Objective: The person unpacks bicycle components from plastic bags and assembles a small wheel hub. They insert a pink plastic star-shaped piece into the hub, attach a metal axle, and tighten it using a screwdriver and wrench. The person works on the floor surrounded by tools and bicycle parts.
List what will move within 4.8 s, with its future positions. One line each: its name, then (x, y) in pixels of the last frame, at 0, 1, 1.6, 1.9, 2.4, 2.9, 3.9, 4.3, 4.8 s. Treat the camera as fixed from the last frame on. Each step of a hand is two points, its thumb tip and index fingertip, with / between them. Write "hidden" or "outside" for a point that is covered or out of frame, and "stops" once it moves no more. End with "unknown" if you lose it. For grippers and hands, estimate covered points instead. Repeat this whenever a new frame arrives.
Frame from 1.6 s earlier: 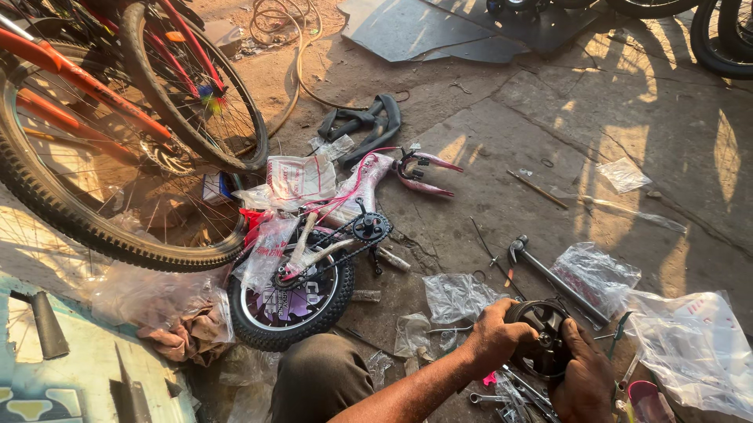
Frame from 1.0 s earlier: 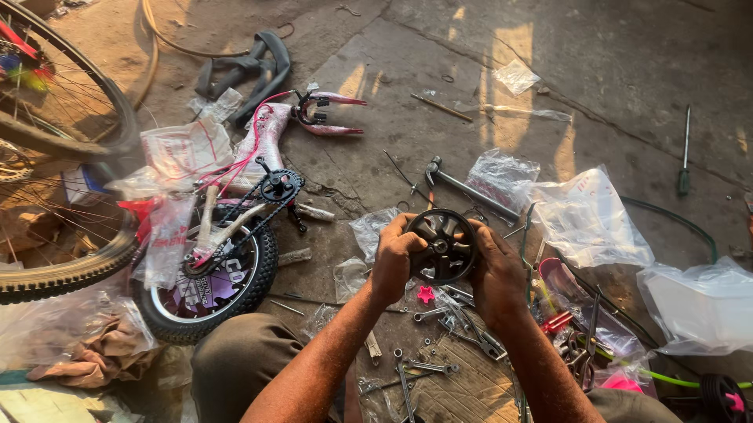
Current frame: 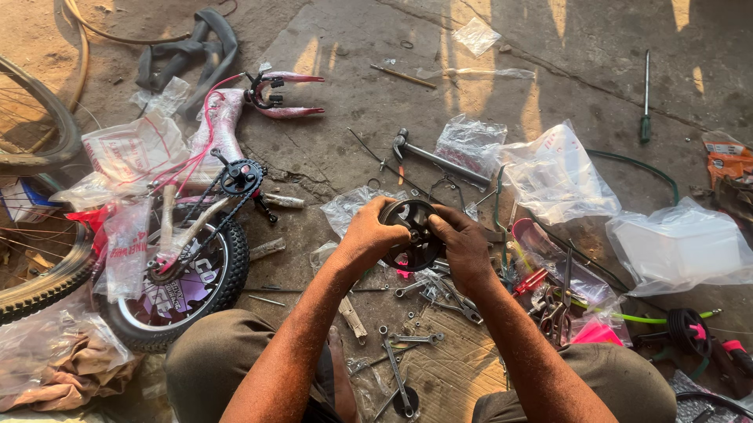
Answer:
black plastic training wheel with bracket: (412, 234) (415, 240) (432, 271) (435, 282) (431, 288) stops
red-handled screwdriver: (522, 288) (522, 288) (522, 288) (522, 288) (510, 301) (498, 315) (511, 318) stops
left hand: (404, 235)/(399, 209) (416, 235)/(399, 213) (433, 271)/(418, 260) (434, 280)/(423, 269) (431, 280)/(419, 272) (434, 285)/(424, 275) stops
right hand: (435, 217)/(425, 209) (432, 222)/(428, 213) (517, 306)/(497, 285) (486, 317)/(472, 302) (467, 306)/(460, 291) (456, 299)/(456, 296) stops

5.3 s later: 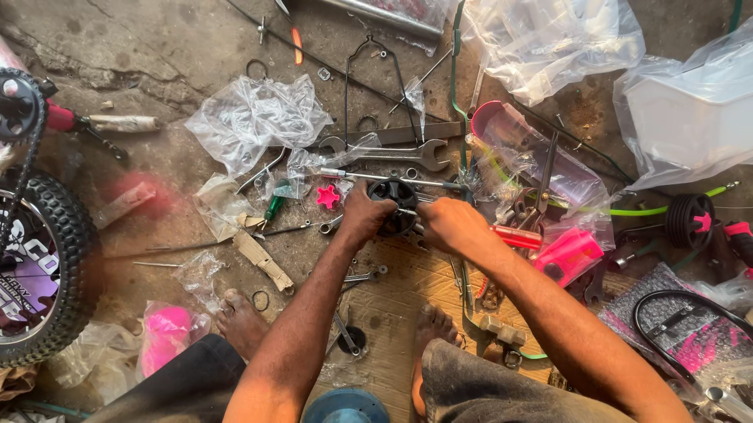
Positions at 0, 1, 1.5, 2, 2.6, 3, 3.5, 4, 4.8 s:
black plastic training wheel with bracket: (394, 207) (411, 218) (428, 231) (383, 199) (383, 196) (385, 200) (385, 207) (388, 207) (394, 203)
red-handled screwdriver: (494, 234) (550, 251) (587, 245) (499, 178) (481, 194) (483, 192) (479, 192) (478, 190) (484, 206)
left hand: (393, 205)/(378, 186) (415, 221)/(391, 195) (429, 230)/(397, 200) (384, 199)/(367, 179) (383, 195)/(362, 185) (383, 200)/(365, 189) (386, 207)/(364, 197) (393, 207)/(367, 200) (400, 207)/(373, 197)
right hand: (431, 225)/(426, 220) (445, 234)/(445, 228) (475, 235)/(462, 223) (421, 207)/(418, 197) (394, 233)/(415, 198) (397, 239)/(415, 196) (395, 246)/(422, 203) (402, 230)/(423, 204) (406, 230)/(430, 216)

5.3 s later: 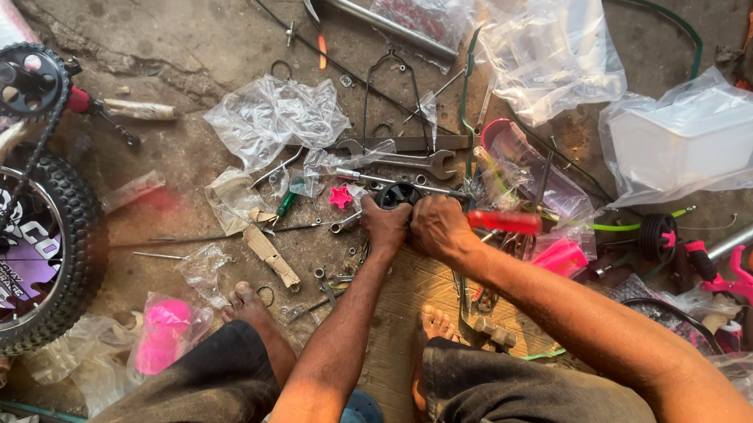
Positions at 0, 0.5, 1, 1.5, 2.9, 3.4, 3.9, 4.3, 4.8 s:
red-handled screwdriver: (478, 219) (499, 212) (490, 194) (490, 198) (490, 190) (484, 200) (492, 217) (492, 224) (504, 210)
left hand: (405, 205)/(378, 196) (406, 207)/(381, 196) (407, 207)/(381, 196) (408, 205)/(384, 195) (410, 207)/(384, 196) (408, 204)/(381, 194) (406, 201)/(382, 196) (400, 183)/(383, 190) (400, 185)/(385, 194)
right hand: (424, 222)/(434, 219) (428, 216)/(428, 212) (426, 210)/(425, 210) (425, 212)/(425, 211) (423, 226)/(443, 218) (419, 217)/(442, 218) (420, 227)/(435, 220) (426, 234)/(435, 236) (433, 213)/(428, 207)

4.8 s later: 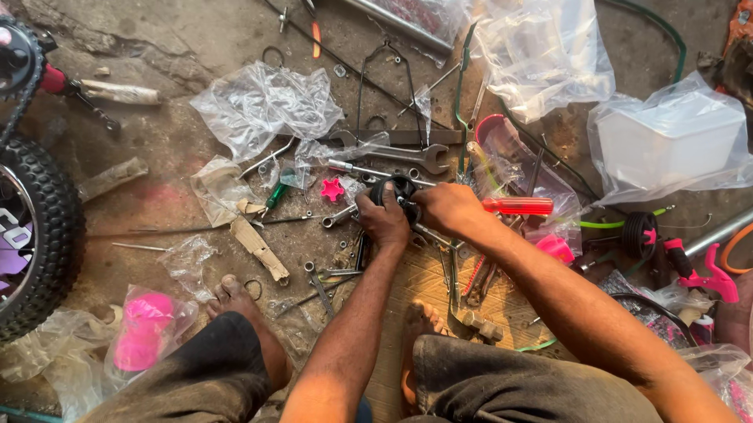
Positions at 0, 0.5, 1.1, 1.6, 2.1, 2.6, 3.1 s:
red-handled screwdriver: (489, 206) (485, 205) (479, 198) (481, 203) (501, 218) (507, 225) (492, 201)
left hand: (388, 181)/(372, 190) (388, 182)/(371, 190) (386, 184)/(372, 193) (386, 183)/(370, 192) (387, 186)/(373, 194) (396, 200)/(373, 192) (393, 198)/(379, 194)
right hand: (421, 209)/(416, 203) (415, 207)/(416, 205) (415, 226)/(424, 207) (414, 220)/(425, 209) (418, 217)/(422, 214) (418, 209)/(422, 208) (424, 211)/(427, 212)

